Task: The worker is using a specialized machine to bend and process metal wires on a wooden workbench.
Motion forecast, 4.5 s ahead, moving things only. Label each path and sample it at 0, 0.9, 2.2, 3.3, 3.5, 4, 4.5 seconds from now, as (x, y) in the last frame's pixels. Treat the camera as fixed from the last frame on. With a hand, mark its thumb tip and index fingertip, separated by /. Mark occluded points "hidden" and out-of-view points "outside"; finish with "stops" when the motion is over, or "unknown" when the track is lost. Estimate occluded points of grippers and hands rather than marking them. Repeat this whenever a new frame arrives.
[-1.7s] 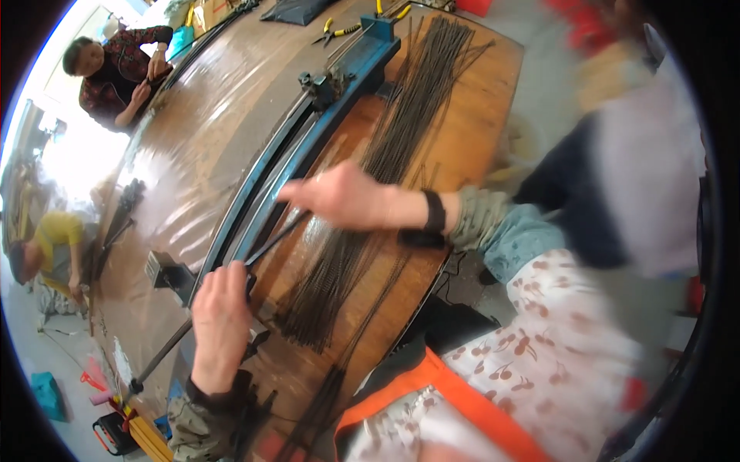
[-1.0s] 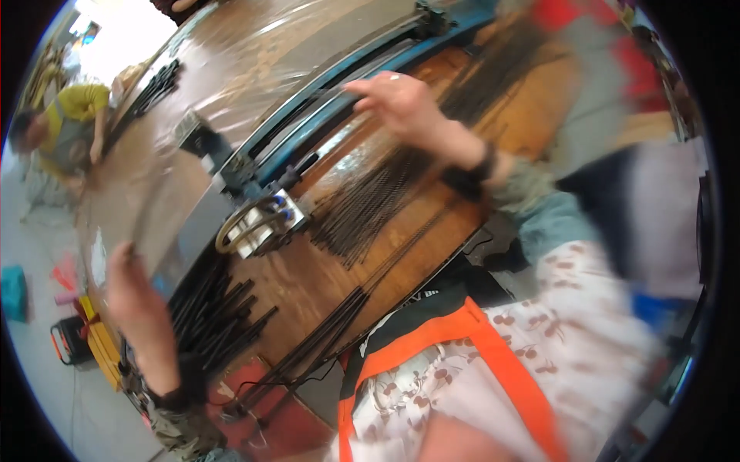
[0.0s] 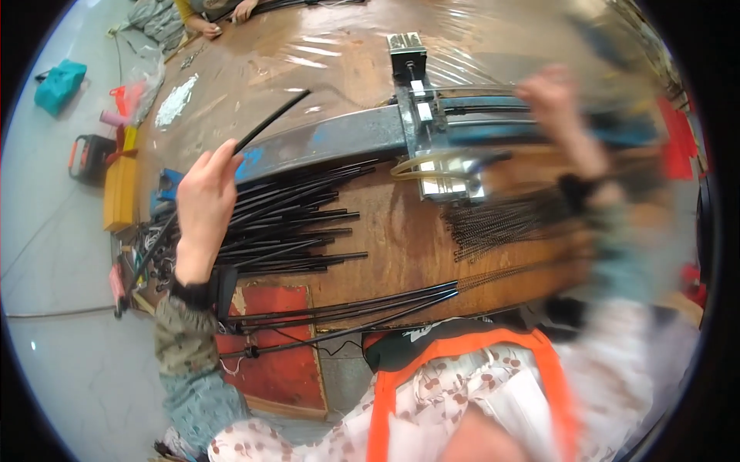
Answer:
black shaft with coil spring: (214, 164) (284, 134) (293, 128) (255, 83) (291, 28) stops
black shaft with coil spring: hidden hidden hidden hidden hidden (397, 330) (332, 314)
left hand: (237, 157)/(237, 140) (384, 113)/(375, 115) (387, 113)/(383, 106) (283, 95)/(292, 80) (362, 285)/(362, 278) (396, 339)/(397, 331) (315, 317)/(327, 287)
right hand: (526, 91)/(524, 90) (578, 111)/(577, 102) (558, 115)/(550, 102) (492, 286)/(489, 273) (487, 297)/(480, 285) (485, 301)/(479, 295) (548, 237)/(553, 227)

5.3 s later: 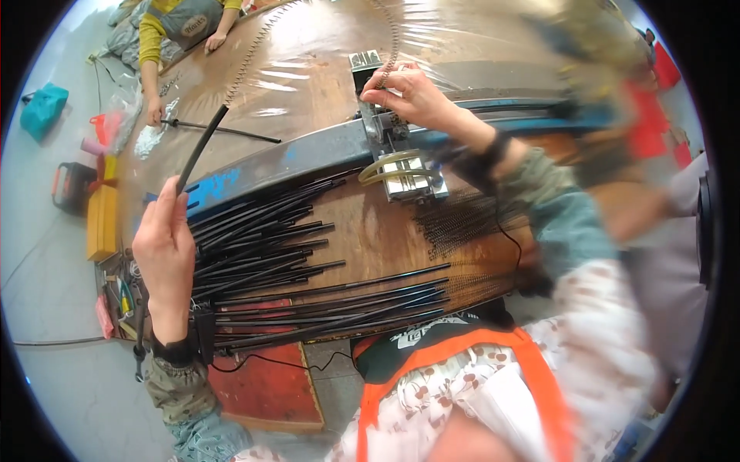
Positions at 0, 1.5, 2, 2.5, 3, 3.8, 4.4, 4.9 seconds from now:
black shaft with coil spring: (171, 206) (251, 164) (251, 165) (265, 160) (233, 98) (258, 66) stops
black shaft with coil spring: hidden hidden hidden hidden hidden (399, 265) (334, 253) (329, 263)
left hand: (181, 199)/(176, 176) (362, 132)/(355, 134) (352, 132)/(344, 136) (350, 135)/(340, 139) (281, 103)/(289, 95) (389, 265)/(402, 246) (355, 249)/(380, 222) (393, 251)/(403, 235)
right hand: (365, 99)/(365, 94) (531, 149)/(529, 147) (517, 156)/(510, 142) (467, 178)/(462, 164) (483, 267)/(491, 258) (510, 244)/(514, 226) (539, 195)/(534, 184) (478, 219)/(462, 202)

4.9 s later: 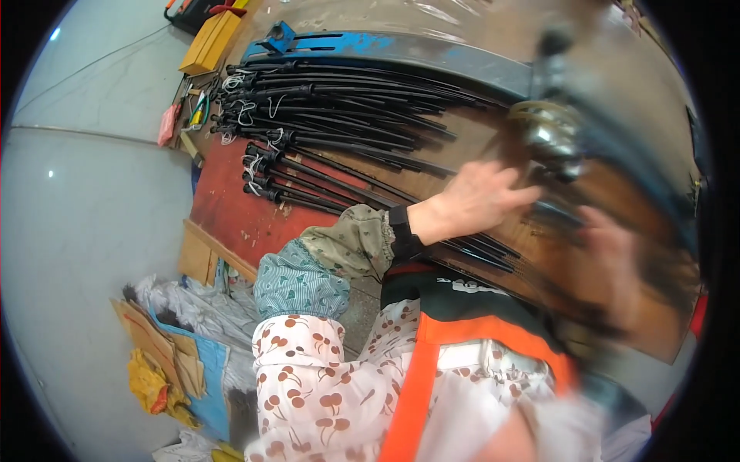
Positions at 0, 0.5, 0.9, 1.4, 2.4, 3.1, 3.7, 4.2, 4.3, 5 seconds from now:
black shaft with coil spring: (445, 173) (474, 162) outside (299, 42) (413, 49) (413, 61) (430, 70) (393, 18) stops
black shaft with coil spring: hidden hidden hidden hidden hidden hidden hidden hidden (456, 259) (607, 219)
black valve lever: (602, 169) (602, 169) (602, 169) (602, 169) (602, 169) (602, 169) (589, 192) hidden hidden hidden
left hand: (509, 201)/(527, 192) (545, 196)/(576, 187) outside (318, 36)/(327, 9) (521, 85)/(510, 82) (501, 83)/(490, 81) (506, 84)/(499, 85) (436, 112)/(440, 100) (447, 254)/(451, 239) (422, 120)/(452, 93)
right hand: (591, 228)/(585, 205) (626, 236)/(629, 225) (642, 190)/(636, 180) (541, 73)/(538, 63) (672, 204)/(673, 203) (615, 210)/(619, 194) (582, 198)/(587, 187) (521, 309)/(534, 298) (528, 295)/(537, 290) (614, 233)/(611, 219)

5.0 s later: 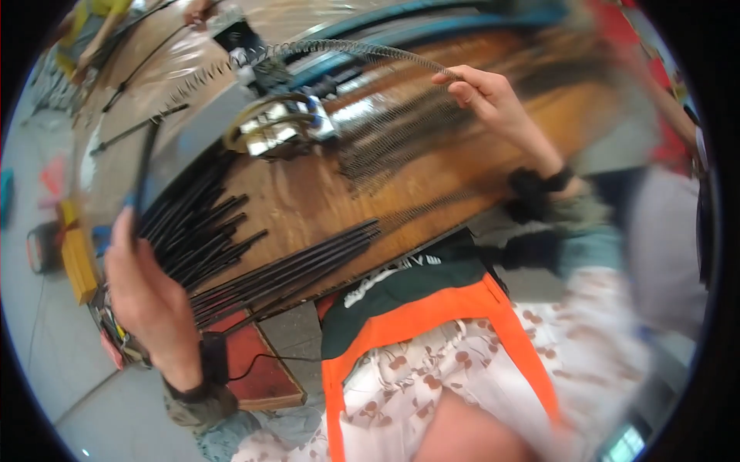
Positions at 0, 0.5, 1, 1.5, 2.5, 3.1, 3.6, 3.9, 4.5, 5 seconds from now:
black shaft with coil spring: (134, 231) (44, 274) (68, 234) (136, 153) (146, 134) (160, 108) (135, 118) stops
black shaft with coil spring: hidden hidden hidden hidden hidden hidden (280, 304) (279, 300) (53, 255) (81, 256)
left hand: (138, 240)/(128, 206) (73, 256)/(61, 238) (95, 219)/(84, 200) (223, 76)/(219, 77) (229, 86)/(221, 96) (196, 81)/(194, 78) (314, 290)/(303, 279) (314, 283)/(310, 269) (69, 267)/(59, 246) (83, 259)/(74, 241)
right hand: (441, 85)/(427, 77) (213, 54)/(216, 52) (228, 84)/(232, 74) outside (411, 83)/(395, 61) (393, 124)/(386, 110) (403, 220)/(413, 212) (396, 211)/(404, 198) (428, 58)/(424, 48) (213, 67)/(215, 62)

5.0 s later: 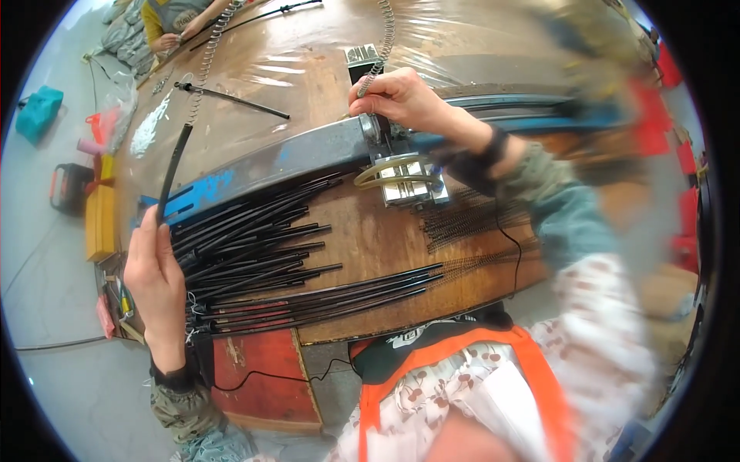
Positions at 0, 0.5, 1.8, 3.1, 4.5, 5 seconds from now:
black shaft with coil spring: (157, 225) (174, 209) (264, 149) hidden (238, 66) (238, 66)
black shaft with coil spring: hidden hidden hidden (326, 302) (169, 221) (219, 147)
left hand: (157, 228)/(151, 205) (196, 194)/(196, 176) (341, 124)/(332, 128) (367, 296)/(365, 288) (199, 178)/(196, 153) (315, 105)/(316, 97)
right hand: (354, 106)/(353, 100) (475, 85)/(471, 85) (496, 164)/(496, 146) (454, 255)/(453, 251) (459, 67)/(460, 67) (548, 81)/(549, 80)

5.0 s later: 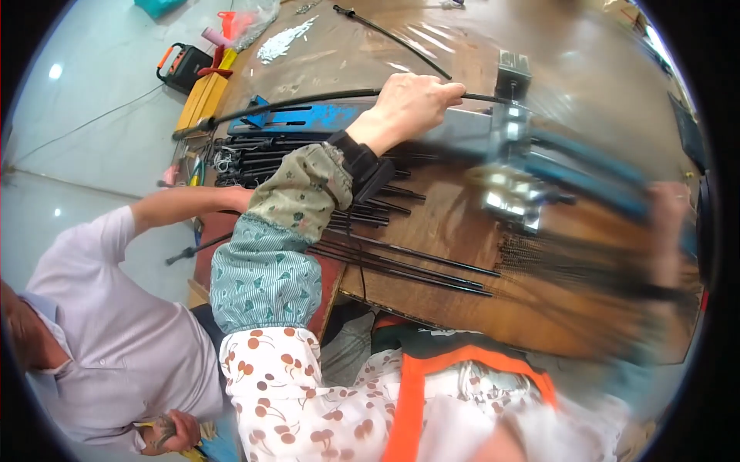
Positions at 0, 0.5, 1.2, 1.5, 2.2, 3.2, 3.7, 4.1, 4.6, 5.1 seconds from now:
black shaft with coil spring: (353, 94) (379, 101) (379, 107) (375, 106) (354, 51) (381, 38) stops
black shaft with coil spring: (382, 244) (382, 244) (382, 244) (382, 244) (382, 244) (407, 213) (290, 43) (300, 110) (382, 107) (385, 97)
left hand: (454, 102)/(457, 95) (496, 122)/(492, 116) (482, 120)/(470, 119) (482, 119)/(469, 117) (411, 91)/(415, 83) (446, 231)/(467, 221) (330, 49)/(338, 22) (318, 105)/(323, 86) (422, 107)/(429, 100) (489, 115)/(482, 115)
right hand: (658, 190)/(659, 189) (662, 192)/(664, 191) (627, 227)/(629, 213) (582, 219)/(587, 205) (540, 243)/(545, 238) (558, 281)/(567, 265) (556, 123)/(551, 116) (489, 107)/(491, 104) (652, 176)/(651, 171) (656, 186)/(659, 185)

